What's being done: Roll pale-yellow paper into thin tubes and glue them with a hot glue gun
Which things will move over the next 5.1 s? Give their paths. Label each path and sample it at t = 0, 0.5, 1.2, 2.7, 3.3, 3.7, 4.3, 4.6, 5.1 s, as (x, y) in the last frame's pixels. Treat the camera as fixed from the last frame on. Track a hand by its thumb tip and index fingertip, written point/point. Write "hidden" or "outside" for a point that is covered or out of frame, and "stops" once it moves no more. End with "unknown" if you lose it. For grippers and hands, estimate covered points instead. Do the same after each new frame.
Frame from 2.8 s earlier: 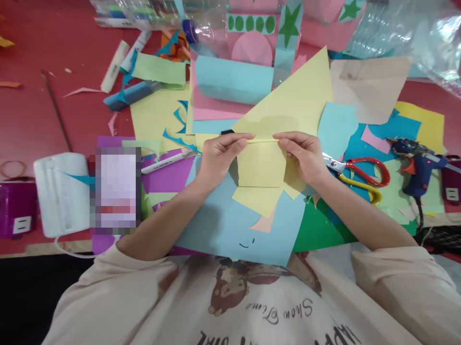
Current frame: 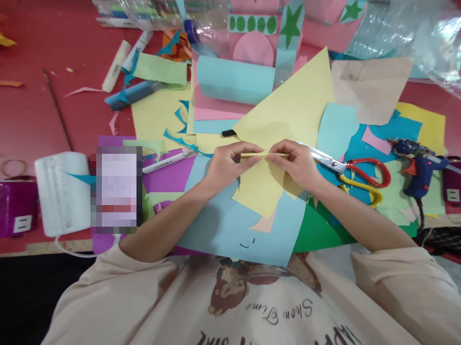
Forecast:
left hand: (262, 156)/(262, 152) (261, 153)/(261, 151) (263, 157)/(261, 157) (254, 145)/(245, 151) (261, 154)/(261, 153) (259, 151)/(259, 151) (261, 153)/(261, 155) (261, 154)/(261, 157) (263, 156)/(262, 161)
right hand: (266, 156)/(271, 158) (269, 152)/(273, 158) (268, 156)/(267, 159) (275, 151)/(274, 149) (271, 156)/(268, 155) (273, 151)/(270, 150) (270, 155)/(267, 151) (269, 155)/(267, 157) (267, 160)/(263, 161)

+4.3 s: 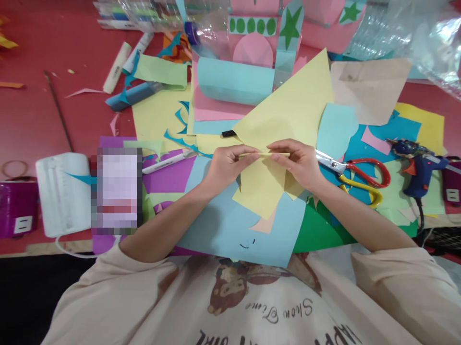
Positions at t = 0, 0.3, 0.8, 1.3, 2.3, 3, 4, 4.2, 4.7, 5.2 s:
small pale-yellow paper piece: (264, 156) (263, 156) (263, 159) (263, 159) (263, 172) stops
right hand: (270, 156)/(266, 151) (269, 155)/(266, 157) (267, 160)/(262, 162) (268, 161)/(264, 160) (266, 161)/(266, 160) (266, 160)/(263, 157) (266, 161)/(265, 160) (266, 161)/(265, 158) (266, 158)/(269, 166) (266, 158)/(268, 165)

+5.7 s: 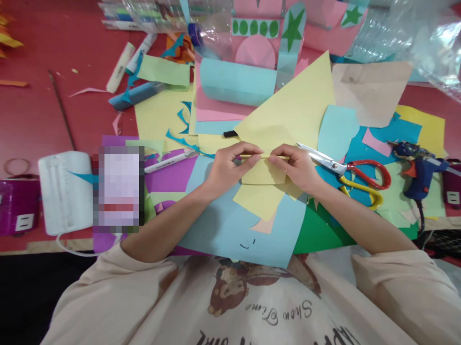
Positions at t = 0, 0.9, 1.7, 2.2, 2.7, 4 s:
small pale-yellow paper piece: (263, 169) (264, 167) (265, 167) (264, 164) (263, 162) (264, 159)

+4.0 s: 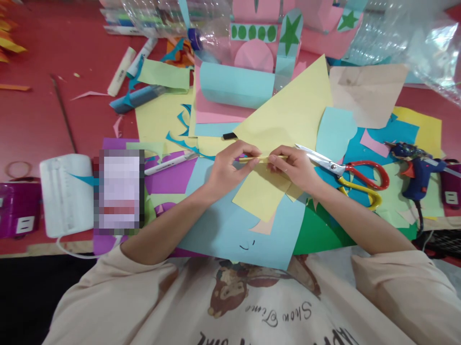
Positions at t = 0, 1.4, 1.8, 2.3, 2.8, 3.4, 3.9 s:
small pale-yellow paper piece: (263, 160) (271, 163) (271, 168) stops
left hand: (260, 159)/(258, 157) (273, 188)/(270, 143) (274, 200)/(276, 146) (273, 197)/(272, 145) (270, 200)/(278, 155) (270, 199)/(279, 166) (271, 201)/(274, 153)
right hand: (267, 158)/(270, 165) (266, 162)/(277, 168) (262, 167)/(280, 169) (265, 168)/(275, 179) (268, 165)/(274, 183) (271, 168)/(280, 183) (265, 175)/(278, 182)

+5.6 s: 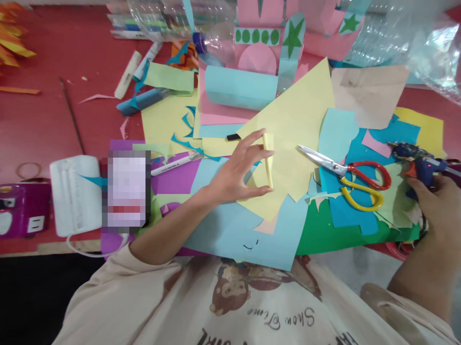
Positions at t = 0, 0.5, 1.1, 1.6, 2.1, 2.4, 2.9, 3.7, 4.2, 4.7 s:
small pale-yellow paper piece: (269, 160) (268, 159) (266, 157) (280, 180) (280, 180) (281, 180) (281, 176) (278, 167) (278, 165) (274, 164)
blue hot glue gun: (424, 166) (410, 162) (387, 155) (337, 158) (344, 156) (348, 155) (362, 148) (310, 143) (305, 146) (299, 149)
small pink paper rectangle: (377, 145) (355, 149) (318, 155) (290, 163) (289, 158) stops
long teal paper offcut: (390, 136) (399, 136) (410, 136) (394, 141) stops
left hand: (272, 196)/(275, 153) (273, 198)/(274, 152) (273, 192)/(272, 149) (275, 209)/(292, 176) (278, 205)/(287, 172) (283, 201)/(287, 169) (284, 199)/(288, 166) (281, 196)/(283, 156) (281, 193)/(284, 155) (277, 166)/(269, 165)

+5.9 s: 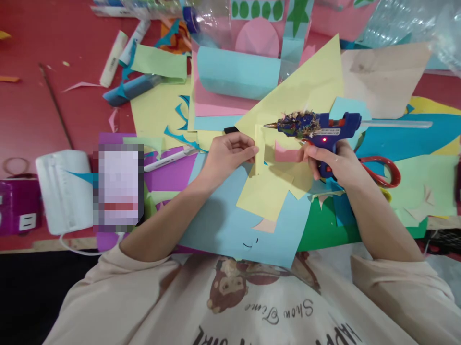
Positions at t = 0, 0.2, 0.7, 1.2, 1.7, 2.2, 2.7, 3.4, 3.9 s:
small pale-yellow paper piece: (259, 149) (259, 150) (260, 150) (258, 148) (254, 143) (248, 136) (243, 131) (237, 126) (244, 132)
blue hot glue gun: (324, 131) (322, 132) (320, 133) (316, 137) (312, 143) (308, 148) (304, 152) (306, 143) (445, 132)
left hand: (262, 152)/(254, 150) (261, 151)/(254, 150) (263, 151)/(254, 150) (261, 148)/(251, 147) (255, 142)/(247, 143) (249, 136)/(241, 139) (244, 130)/(237, 136) (240, 125)/(231, 131) (245, 132)/(238, 136)
right hand: (304, 148)/(306, 161) (300, 148)/(306, 161) (300, 149)/(304, 162) (296, 153)/(303, 165) (294, 159)/(297, 168) (290, 165)/(295, 170) (288, 169)/(297, 170) (295, 159)/(303, 167) outside/(431, 149)

